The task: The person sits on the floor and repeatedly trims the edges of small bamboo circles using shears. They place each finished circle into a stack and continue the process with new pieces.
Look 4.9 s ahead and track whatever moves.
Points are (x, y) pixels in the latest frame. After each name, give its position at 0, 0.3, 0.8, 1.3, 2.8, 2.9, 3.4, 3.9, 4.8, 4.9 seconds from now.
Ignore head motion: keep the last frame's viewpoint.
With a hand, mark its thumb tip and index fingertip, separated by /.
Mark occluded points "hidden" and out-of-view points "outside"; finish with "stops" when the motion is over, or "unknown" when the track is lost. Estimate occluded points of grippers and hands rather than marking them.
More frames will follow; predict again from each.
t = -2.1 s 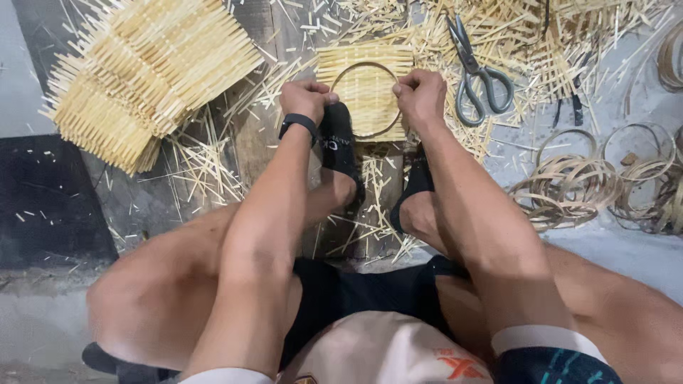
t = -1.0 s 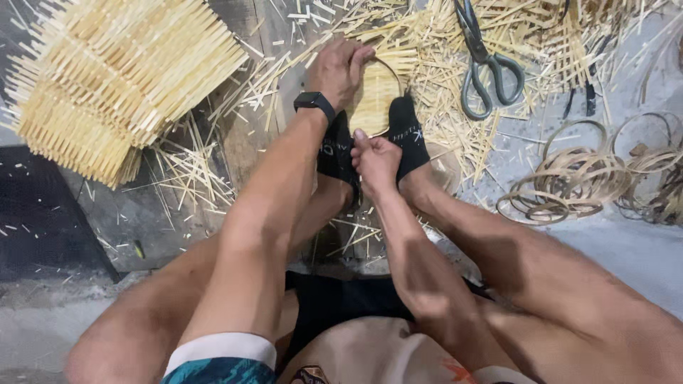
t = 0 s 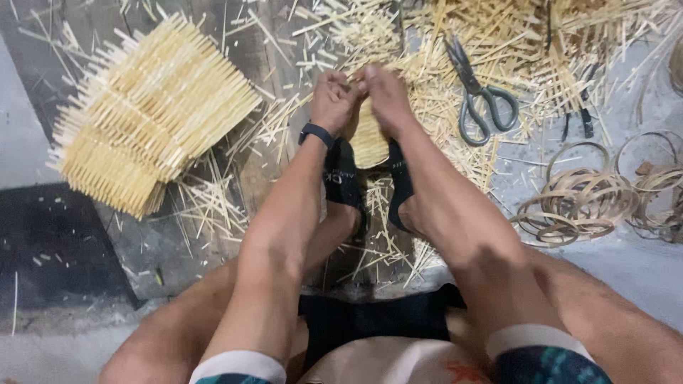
metal shears: (475, 91) (475, 91) (475, 91) (480, 92) (427, 134) (423, 134) (426, 138) (434, 141) (425, 138) (417, 139)
woven bamboo mat: (368, 134) (364, 134) (371, 151) (381, 124) (363, 127) (365, 129) (369, 131) (371, 135) hidden hidden
thin bamboo ring: (369, 128) (362, 128) (371, 156) (378, 154) (375, 153) (377, 156) (378, 157) (378, 162) stops
left hand: (363, 75)/(348, 71) (333, 104)/(330, 110) (367, 147)/(357, 128) (367, 190)/(358, 162) (391, 163)/(370, 136) (394, 170)/(380, 136) (385, 172)/(374, 141) (374, 182)/(384, 151) (381, 185)/(382, 149) (377, 191)/(388, 157)
right hand: (369, 71)/(362, 82) (336, 95)/(355, 100) (499, 102)/(512, 95) (492, 136)/(511, 115) (442, 150)/(456, 136) (440, 152)/(456, 136) (443, 156)/(460, 141) (442, 159)/(461, 148) (435, 157)/(457, 137) (433, 155)/(450, 138)

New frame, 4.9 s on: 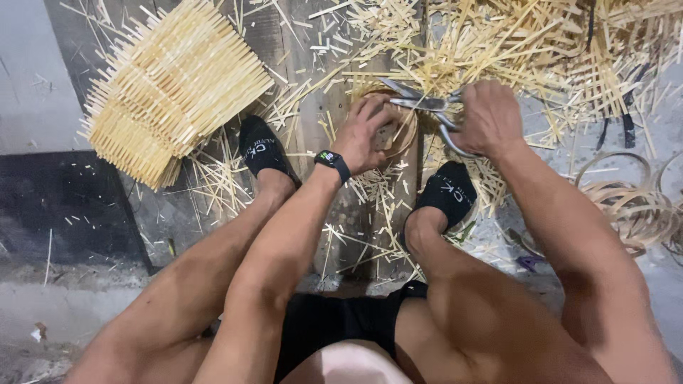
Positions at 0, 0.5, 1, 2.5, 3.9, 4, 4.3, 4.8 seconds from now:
metal shears: (438, 106) (433, 108) (442, 115) (495, 93) stops
round wooden mold with block handle: (386, 126) (383, 123) (380, 122) (393, 148) (399, 159) (405, 169) (399, 164) (405, 161)
thin bamboo ring: (385, 126) (382, 123) (377, 122) (392, 149) (397, 145) (407, 152) (396, 143) (407, 139)
left hand: (381, 157)/(397, 116) (375, 139)/(372, 99) (377, 144)/(382, 107) (373, 122)/(375, 116) (379, 162)/(382, 145) (383, 161)/(387, 143) (380, 153)/(383, 134) (391, 136)/(395, 137)
right hand: (453, 125)/(476, 105) (448, 121)/(468, 106) (459, 127)/(475, 120) (421, 147)/(418, 149) (425, 159)/(432, 129) (420, 160)/(421, 139) (412, 145)/(406, 133) (403, 157)/(420, 162)

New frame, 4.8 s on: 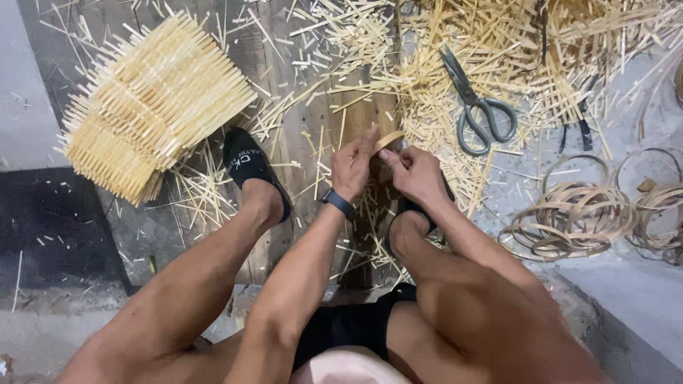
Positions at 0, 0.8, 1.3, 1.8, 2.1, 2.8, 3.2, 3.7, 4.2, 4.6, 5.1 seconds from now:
round wooden mold with block handle: (386, 160) (378, 134) (387, 142) (372, 135) (348, 141) (331, 147) hidden hidden hidden hidden hidden
woven bamboo mat: hidden hidden (311, 120) outside stops
thin bamboo ring: (387, 141) (373, 122) (311, 120) outside stops
woven bamboo mat: (189, 79) (189, 79) (189, 79) (189, 79) (189, 79) (141, 61) (336, 142) (331, 154) (311, 168) stops
bunch of bamboo rings: (571, 218) (571, 218) (571, 218) (571, 218) (571, 218) (571, 218) (571, 218) (571, 218) (571, 218) (534, 243) (584, 159)
left hand: (372, 136)/(376, 138) (368, 111)/(366, 121) (298, 68)/(297, 79) (313, 93)/(313, 52) (322, 120)/(323, 113) (145, 82)/(142, 83) (322, 205)/(326, 191) (300, 163)/(290, 158) (251, 162)/(242, 149) (227, 163)/(222, 154) (230, 167)/(225, 156)
right hand: (384, 157)/(401, 162) (367, 150)/(377, 146) (400, 145)/(399, 150) (391, 143)/(379, 133) (364, 138)/(365, 135) (363, 131)/(372, 123) (359, 152)/(363, 144) (355, 157)/(361, 146) (570, 204)/(593, 209) (561, 263)/(544, 293) (593, 166)/(584, 181)

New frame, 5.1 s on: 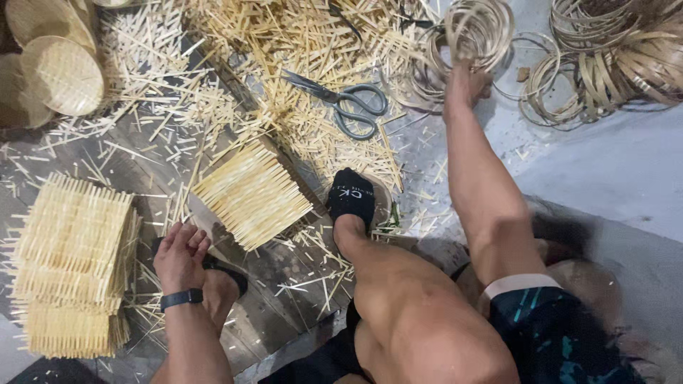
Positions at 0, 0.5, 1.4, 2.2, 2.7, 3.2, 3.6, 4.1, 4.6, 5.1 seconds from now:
thin bamboo ring: hidden hidden (339, 97) (236, 287) (93, 227) (177, 203) (241, 191) (245, 195) (239, 197) (239, 191)
bunch of bamboo rings: (467, 48) (464, 29) stops
left hand: (188, 230)/(181, 224) (180, 228)/(173, 222) (223, 150)/(200, 132) (38, 221)/(138, 254) outside/(9, 232) (94, 185)/(122, 207) (204, 199)/(203, 200) (217, 208)/(207, 206) (217, 209)/(208, 208) (207, 196)/(200, 198)
right hand: (475, 48)/(482, 65) (390, 89)/(404, 81) (334, 50)/(334, 48) (132, 259)/(145, 249) (86, 145)/(112, 176) (165, 146)/(197, 162) (258, 168)/(261, 159) (261, 174)/(262, 165) (249, 176)/(251, 167) (254, 165)/(256, 156)

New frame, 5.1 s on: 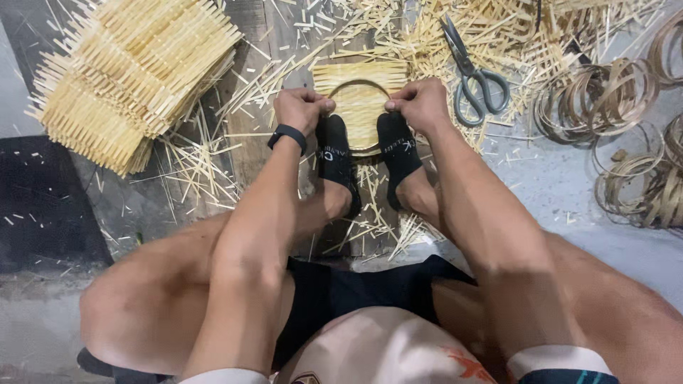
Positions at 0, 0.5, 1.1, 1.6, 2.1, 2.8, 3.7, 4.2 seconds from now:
metal shears: (468, 70) (468, 70) (468, 70) (468, 70) (479, 59) (436, 115) (434, 74) (432, 79)
woven bamboo mat: (361, 105) (368, 111) (365, 113) (381, 81) (375, 56) (382, 51) (374, 51) (375, 55)
thin bamboo ring: (360, 116) (364, 113) (366, 109) (385, 89) (385, 79) (387, 72) (381, 71) (383, 75)
left hand: (330, 103)/(322, 100) (363, 76)/(361, 68) (369, 61)/(354, 73) (372, 100)/(368, 92) (403, 93)/(373, 58) (397, 98)/(381, 60) (393, 90)/(385, 54) (380, 95)/(381, 53)
right hand: (390, 103)/(396, 97) (354, 145)/(355, 156) (387, 86)/(389, 103) (585, 50)/(605, 50) (482, 99)/(500, 76) (419, 119)/(428, 136) (441, 94)/(466, 79) (448, 92)/(461, 86)

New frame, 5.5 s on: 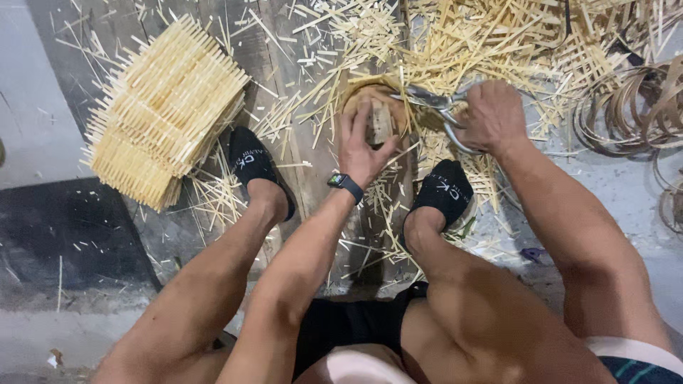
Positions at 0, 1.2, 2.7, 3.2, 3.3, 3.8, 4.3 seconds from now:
metal shears: (443, 105) (433, 98) (502, 75) stops
round wooden mold with block handle: (377, 117) (379, 120) (387, 144) (379, 134) (379, 134) (402, 122) (422, 117)
woven bamboo mat: (374, 84) hidden hidden hidden hidden (384, 93) outside
thin bamboo ring: (376, 116) (378, 120) (387, 144) (379, 134) (379, 134) (384, 96) outside
left hand: (393, 142)/(370, 96) (396, 142)/(395, 112) (370, 113)/(369, 108) (361, 149)/(365, 146) (360, 146)/(364, 144) (378, 102)/(376, 86) outside
right hand: (458, 121)/(482, 109) (453, 115)/(478, 98) (413, 121)/(415, 122) (404, 140)/(407, 148) (404, 139)/(407, 149) (391, 121)/(384, 130) (439, 116)/(427, 126)

